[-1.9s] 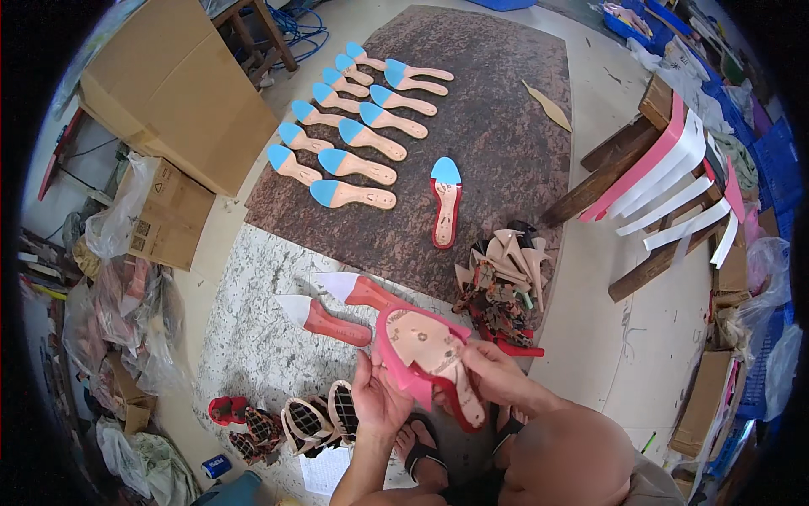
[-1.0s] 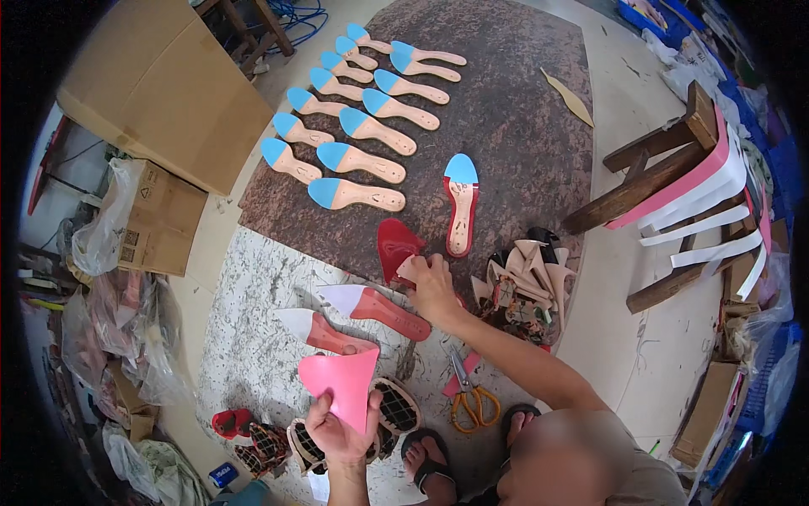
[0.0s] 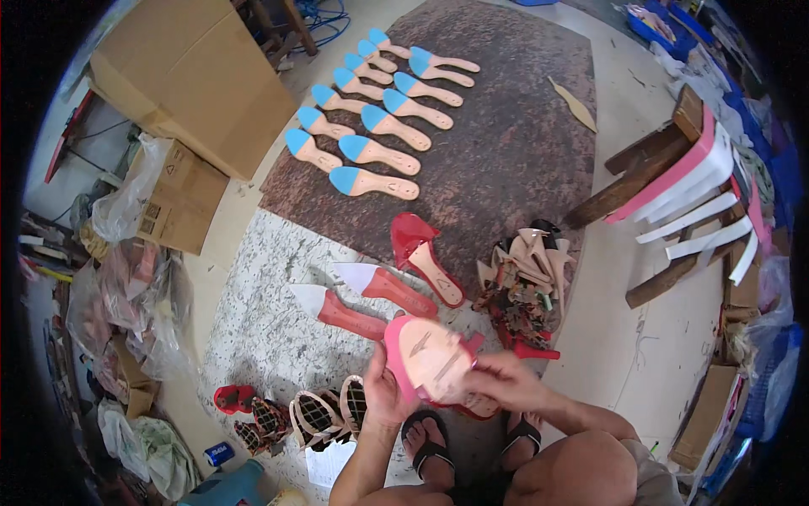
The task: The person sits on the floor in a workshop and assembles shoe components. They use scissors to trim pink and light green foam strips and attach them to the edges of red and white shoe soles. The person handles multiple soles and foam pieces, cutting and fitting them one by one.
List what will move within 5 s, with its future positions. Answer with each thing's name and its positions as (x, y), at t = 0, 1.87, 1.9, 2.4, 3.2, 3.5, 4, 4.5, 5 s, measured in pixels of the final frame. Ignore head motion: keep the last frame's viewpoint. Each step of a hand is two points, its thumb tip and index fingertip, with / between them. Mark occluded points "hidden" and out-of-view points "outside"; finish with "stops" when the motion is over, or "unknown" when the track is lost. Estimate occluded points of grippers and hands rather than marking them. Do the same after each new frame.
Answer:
red-edged tan shoe sole: (439, 367) (440, 374) (440, 374) (443, 369) (459, 356) (458, 354) (473, 364) (478, 373) (441, 348)
red shoe upper with pink lining: (397, 350) (410, 362) (410, 362) (426, 340) (441, 324) (442, 322) (444, 355) (456, 367) (448, 332)
left hand: (367, 346)/(404, 326) (381, 348)/(421, 329) (381, 348)/(422, 330) (429, 368)/(434, 356) (441, 372)/(447, 356) (451, 376)/(449, 354) (460, 386)/(462, 366) (465, 394)/(468, 378) (409, 361)/(373, 330)
right hand: (467, 371)/(457, 376) (458, 380)/(463, 389) (459, 380)/(464, 389) (468, 379)/(464, 374) (478, 353)/(474, 347) (481, 352)/(470, 348) (475, 344)/(471, 342) (471, 344)/(468, 351) (463, 397)/(454, 376)

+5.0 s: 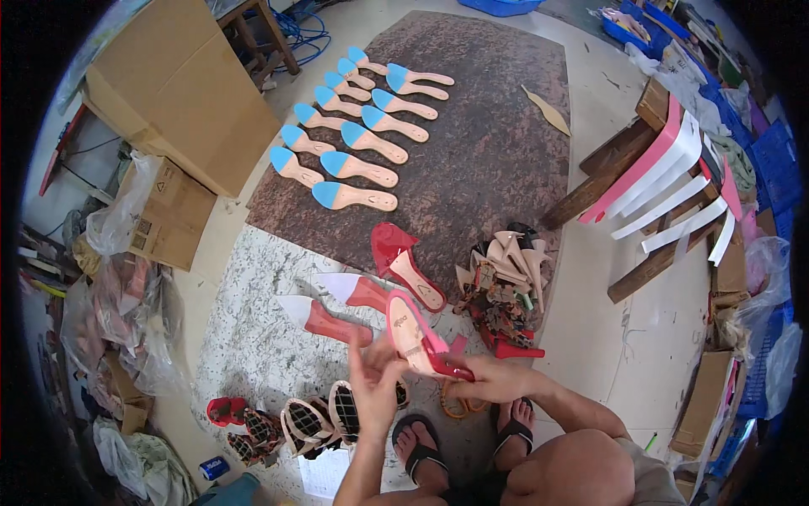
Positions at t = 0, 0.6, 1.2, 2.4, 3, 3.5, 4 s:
red mule shoe with tan insole: (404, 266) (404, 266) (404, 266) (284, 263) (255, 354) stops
red-edged tan shoe sole: (421, 344) (414, 401) (424, 401) (285, 254) (249, 305) (251, 312) (251, 312)
red shoe upper with pink lining: (427, 329) (394, 345) (426, 352) (266, 239) (232, 301) stops
stack of beige plaid-lined shoe uppers: (398, 393) (398, 393) (398, 393) (398, 393) (398, 393) (398, 393) (367, 383)
left hand: (393, 361)/(358, 333) (408, 365)/(409, 335) (406, 386)/(420, 352) (335, 416)/(340, 404) (325, 472)/(327, 464) (341, 438)/(362, 429) (350, 428)/(358, 415)
right hand: (448, 394)/(439, 375) (392, 334)/(390, 296) (406, 249)/(414, 218) (315, 295)/(323, 272) (262, 326)/(266, 303) (405, 374)/(409, 355) (378, 379)/(371, 362)

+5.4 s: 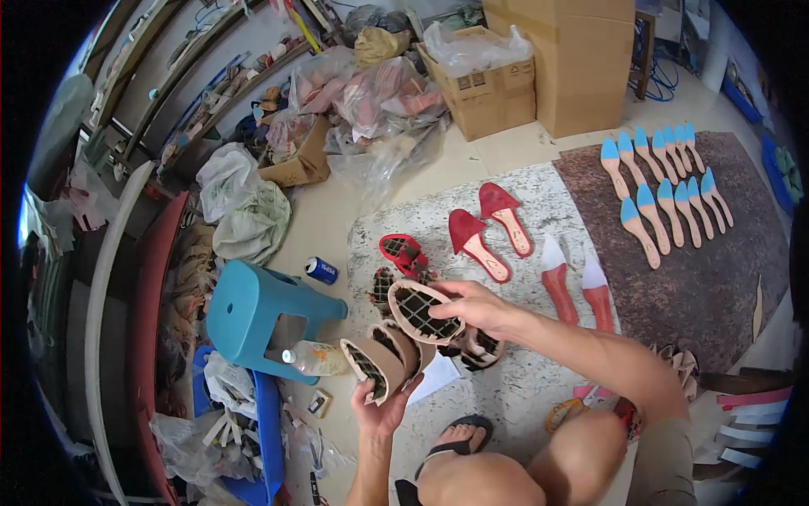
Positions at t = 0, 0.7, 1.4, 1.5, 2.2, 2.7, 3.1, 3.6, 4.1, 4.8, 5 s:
stack of beige plaid-lined shoe uppers: (377, 366) (365, 330) (375, 319) (379, 320) (364, 316) (364, 316) hidden hidden hidden hidden hidden
stack of beige plaid-lined shoe uppers: (425, 311) (462, 275) (452, 274) (452, 274) (452, 274) (452, 274) (452, 274) (452, 274) (452, 274) (452, 274) hidden
left hand: (373, 381)/(387, 350) (370, 342)/(374, 333) (379, 328)/(381, 321) (382, 328)/(385, 319) (332, 408)/(330, 394) (328, 423)/(336, 417) (483, 409)/(490, 399) (603, 390)/(601, 378) (579, 380)/(576, 362) (537, 388)/(535, 369) (544, 387)/(543, 369)
right hand: (434, 313)/(423, 294) (472, 278)/(483, 272) (503, 277)/(508, 258) (509, 287)/(513, 269) (546, 255)/(558, 273) (536, 265)/(547, 285) (704, 439)/(702, 441) unknown

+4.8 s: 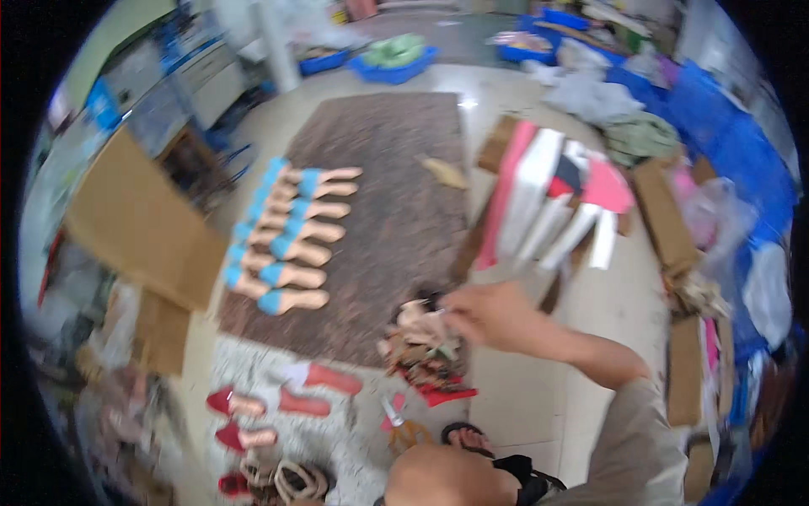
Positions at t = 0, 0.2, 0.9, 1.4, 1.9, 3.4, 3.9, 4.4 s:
long white strip with pale green backing: (544, 230) (544, 230) (566, 232) (582, 246) (589, 276) (575, 254) (587, 253) (579, 286)
red fabric piece with trailing strip: (559, 188) (559, 188) (559, 188) (559, 188) (559, 188) (535, 193) (598, 117) (549, 147)
dark gray fabric piece: (569, 172) (569, 172) (569, 172) (569, 172) (569, 172) (561, 175) (624, 119) (565, 147)
left hand: (325, 488)/(315, 479) (334, 479)/(324, 470) (323, 464)/(312, 455) (455, 324)/(456, 310) (581, 230)/(585, 239) (547, 292)/(553, 284) (531, 310)/(541, 290) (358, 441)/(368, 391)
right hand: (459, 319)/(457, 309) (473, 331)/(474, 325) (513, 261)/(514, 263) (603, 201)/(604, 235) (592, 273)/(590, 302) (569, 195)/(548, 175) (623, 139)/(615, 114) (583, 162)/(573, 152)

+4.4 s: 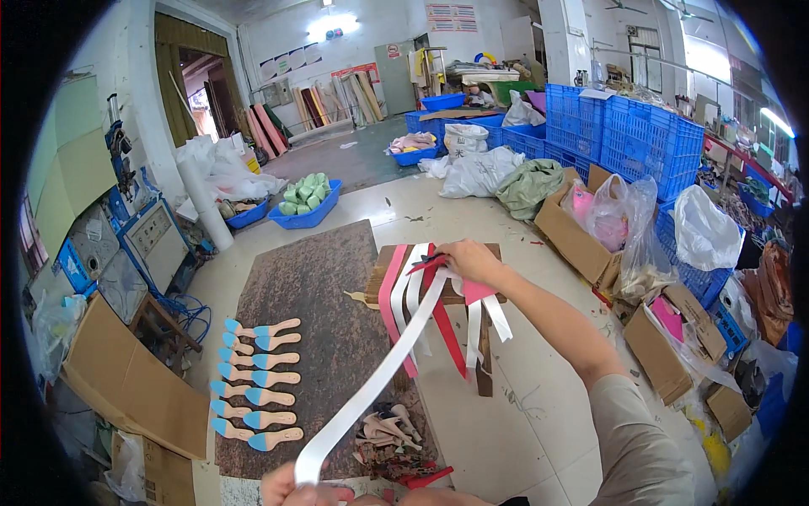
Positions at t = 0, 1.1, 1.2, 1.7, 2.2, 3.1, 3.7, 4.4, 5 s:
long white strip with pale green backing: (379, 377) (335, 482) (332, 491) (423, 440) (430, 412) (422, 423) (306, 494) outside hidden
red fabric piece with trailing strip: (429, 262) (430, 323) (412, 319) (441, 354) (432, 344) (431, 350) (282, 434) outside hidden
dark gray fabric piece: (432, 261) (452, 273) (452, 273) (452, 273) (452, 273) (444, 269) (459, 259) stops
left hand: (311, 480)/(321, 462) outside (328, 493)/(328, 486) (425, 338)/(440, 347) (433, 332)/(436, 332) (437, 340)/(440, 334) (284, 434)/(266, 409) outside unknown
right hand: (460, 260)/(451, 255) (442, 308)/(438, 306) (427, 304)/(423, 303) (445, 340)/(442, 329) (453, 326)/(437, 317) (432, 265)/(429, 256) (439, 245)/(436, 228) outside unknown

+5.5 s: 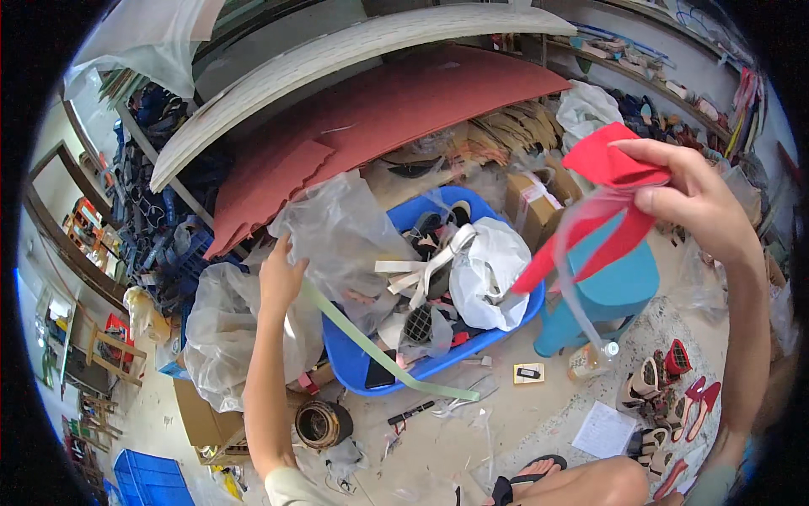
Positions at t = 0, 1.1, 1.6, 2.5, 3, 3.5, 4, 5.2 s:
long white strip with pale green backing: (373, 350) (386, 358) (406, 380) (590, 332) hidden hidden hidden outside
red fabric piece with trailing strip: (612, 167) (545, 203) (393, 317) hidden hidden hidden hidden hidden
clear plastic bag: (335, 240) (358, 233) (394, 271) (510, 246) hidden hidden hidden hidden
red sole with white pointed toe: (671, 478) (671, 478) (671, 478) (671, 478) (671, 478) (671, 478) (671, 478) (679, 505)
left hand: (303, 264)/(287, 235) (349, 300)/(348, 299) (384, 363)/(383, 362) (603, 289)/(606, 280) (722, 309)/(715, 313) (694, 446)/(691, 443) (683, 482)/(683, 468) (681, 505)/(686, 499)
right hand: (643, 188)/(617, 167) (569, 191)/(550, 177) (396, 298)/(384, 298) (594, 367)/(586, 314) unknown

